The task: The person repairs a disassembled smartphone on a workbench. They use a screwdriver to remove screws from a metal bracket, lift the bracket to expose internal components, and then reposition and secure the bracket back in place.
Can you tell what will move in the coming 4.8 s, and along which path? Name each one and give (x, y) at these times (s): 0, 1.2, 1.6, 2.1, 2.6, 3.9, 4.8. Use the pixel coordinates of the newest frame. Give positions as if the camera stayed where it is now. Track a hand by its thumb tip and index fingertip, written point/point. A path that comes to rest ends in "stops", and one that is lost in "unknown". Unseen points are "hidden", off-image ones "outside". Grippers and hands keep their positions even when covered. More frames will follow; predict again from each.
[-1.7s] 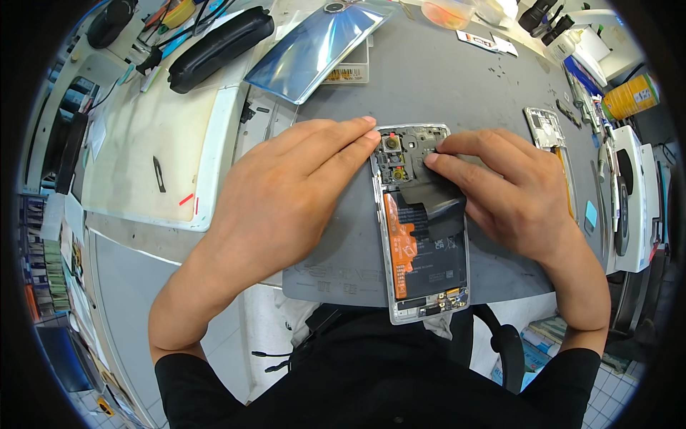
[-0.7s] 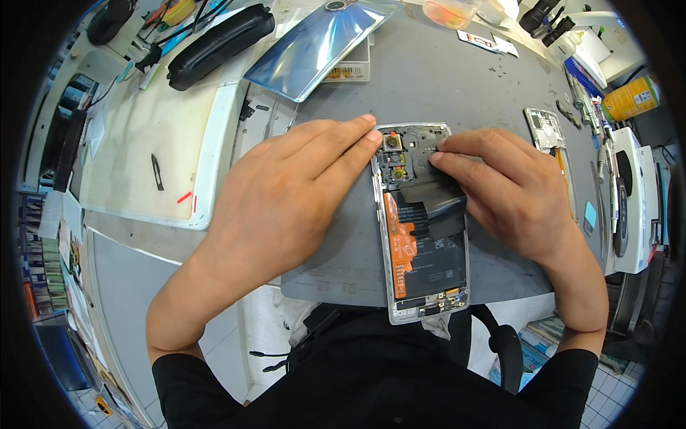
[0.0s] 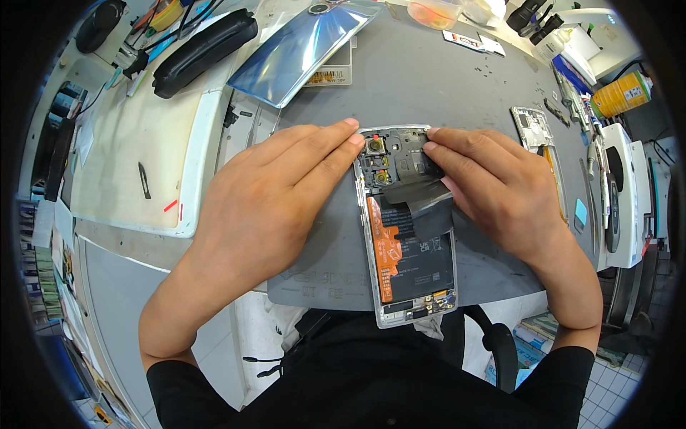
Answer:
left hand: (320, 179)/(347, 138) (317, 209)/(350, 165) (331, 210)/(353, 168) (327, 209)/(349, 167) (324, 211)/(349, 167) (325, 223)/(356, 179) (334, 224)/(354, 186)
right hand: (445, 182)/(433, 147) (469, 191)/(427, 139) (466, 195)/(432, 140) (472, 198)/(435, 154) (477, 187)/(434, 157) (468, 202)/(422, 168) (447, 203)/(411, 169)

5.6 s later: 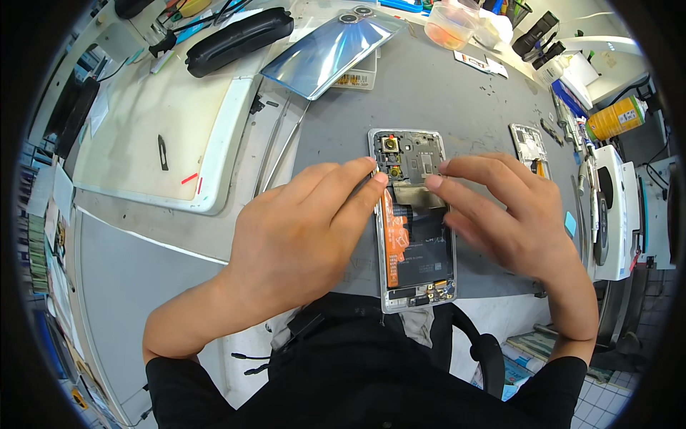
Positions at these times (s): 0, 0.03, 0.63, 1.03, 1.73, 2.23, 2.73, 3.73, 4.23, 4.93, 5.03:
motherboard bracket with black film flap: (412, 172) (412, 172) (414, 169) (412, 173) (416, 155) (416, 154) (415, 154) (413, 158) stops
left hand: (351, 216)/(368, 177) (351, 217)/(369, 178) (347, 206)/(369, 176) (345, 208)/(368, 175) (345, 200)/(371, 171) (344, 202)/(368, 171) (338, 198)/(376, 172) (335, 204)/(368, 177) (329, 207)/(360, 172) stops
right hand: (453, 219)/(433, 177) (451, 225)/(433, 180) (449, 185)/(425, 145) (420, 244)/(420, 171) (438, 184)/(422, 155) (431, 170)/(432, 154) (441, 169)/(439, 151) (442, 199)/(407, 170) (426, 194)/(421, 175) (434, 206)/(409, 174) (433, 206)/(408, 173)

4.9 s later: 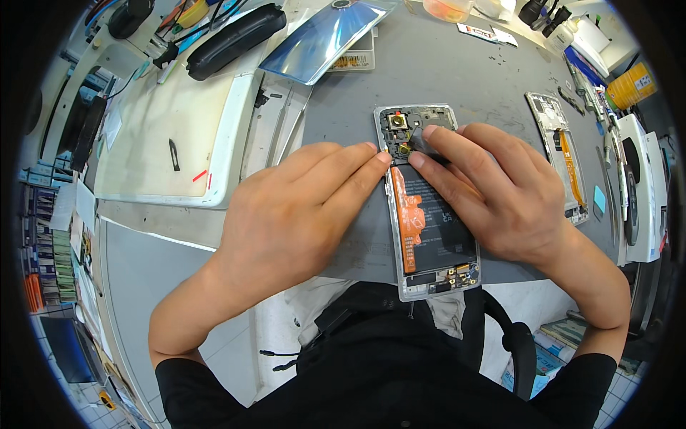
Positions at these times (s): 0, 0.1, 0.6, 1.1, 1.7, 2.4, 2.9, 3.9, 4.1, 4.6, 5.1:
left hand: (343, 196)/(372, 155) (343, 196)/(372, 158) (344, 192)/(374, 157) (349, 186)/(371, 158) (355, 185)/(373, 157) (376, 155)/(387, 101) (382, 147)/(389, 98) (383, 147)/(388, 100) (382, 146)/(387, 99) (387, 143)/(382, 95) (388, 145)/(380, 98)
right hand: (452, 185)/(422, 151) (451, 184)/(420, 151) (451, 185)/(421, 151) (450, 185)/(419, 151) (450, 178)/(426, 147) (461, 164)/(455, 138) (457, 157)/(451, 133) (441, 148)/(441, 127) (438, 145)/(442, 127) (439, 143)/(444, 128) (475, 157)/(421, 147)

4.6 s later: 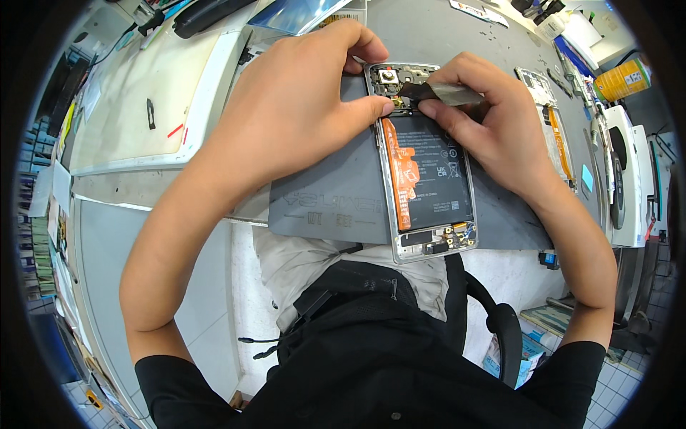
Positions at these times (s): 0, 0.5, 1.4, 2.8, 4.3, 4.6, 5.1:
motherboard bracket with black film flap: (417, 92) (417, 107) stops
left hand: (376, 103)/(373, 56) (377, 105)/(372, 58) (311, 103)/(361, 74) (310, 123)/(363, 107) (332, 145)/(368, 110) (335, 143)/(364, 104) (335, 143)/(360, 107)
right hand: (429, 107)/(435, 93) (466, 122)/(412, 105) (455, 139)/(410, 106) (451, 144)/(410, 109) (458, 149)/(409, 112) (465, 132)/(450, 89) (475, 131)/(456, 113)

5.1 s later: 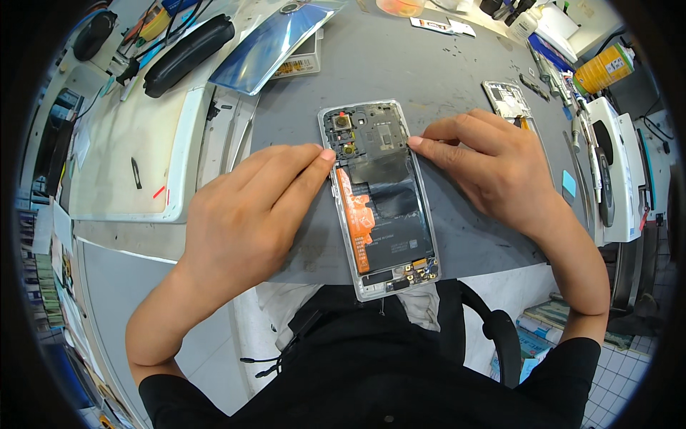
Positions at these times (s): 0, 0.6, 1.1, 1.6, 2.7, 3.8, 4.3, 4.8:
left hand: (299, 190)/(318, 154) (302, 191)/(319, 153) (303, 190)/(319, 153) (303, 194)/(323, 154) (308, 193)/(322, 157) (307, 201)/(322, 159) (310, 202)/(323, 160) (313, 200)/(325, 161)
right hand: (438, 158)/(416, 144) (441, 163)/(411, 142) (437, 164)/(418, 143) (427, 159)/(377, 136) (411, 123)/(373, 104) (419, 139)/(375, 118) (396, 117)/(361, 110) (404, 123)/(363, 112)

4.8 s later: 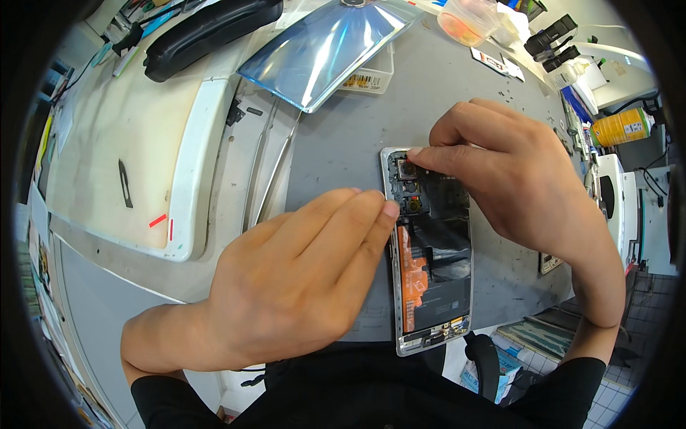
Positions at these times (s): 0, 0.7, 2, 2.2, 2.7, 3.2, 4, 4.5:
motherboard bracket with black film flap: (427, 198) (427, 198) (423, 195) (421, 194) (422, 194) (424, 189) (427, 171) (424, 162)
left hand: (355, 246)/(378, 207) (346, 251)/(377, 205) (336, 234)/(375, 200) (340, 237)/(374, 198) (340, 240)/(376, 199) (339, 222)/(404, 187) (398, 160)/(402, 141) (412, 155)/(408, 133)
right hand: (460, 173)/(425, 156) (494, 212)/(448, 189) (485, 218)/(458, 197) (486, 217)/(456, 198) (480, 218)/(459, 198) (487, 212)/(467, 189) (469, 199)/(462, 182) (466, 187)/(460, 174)

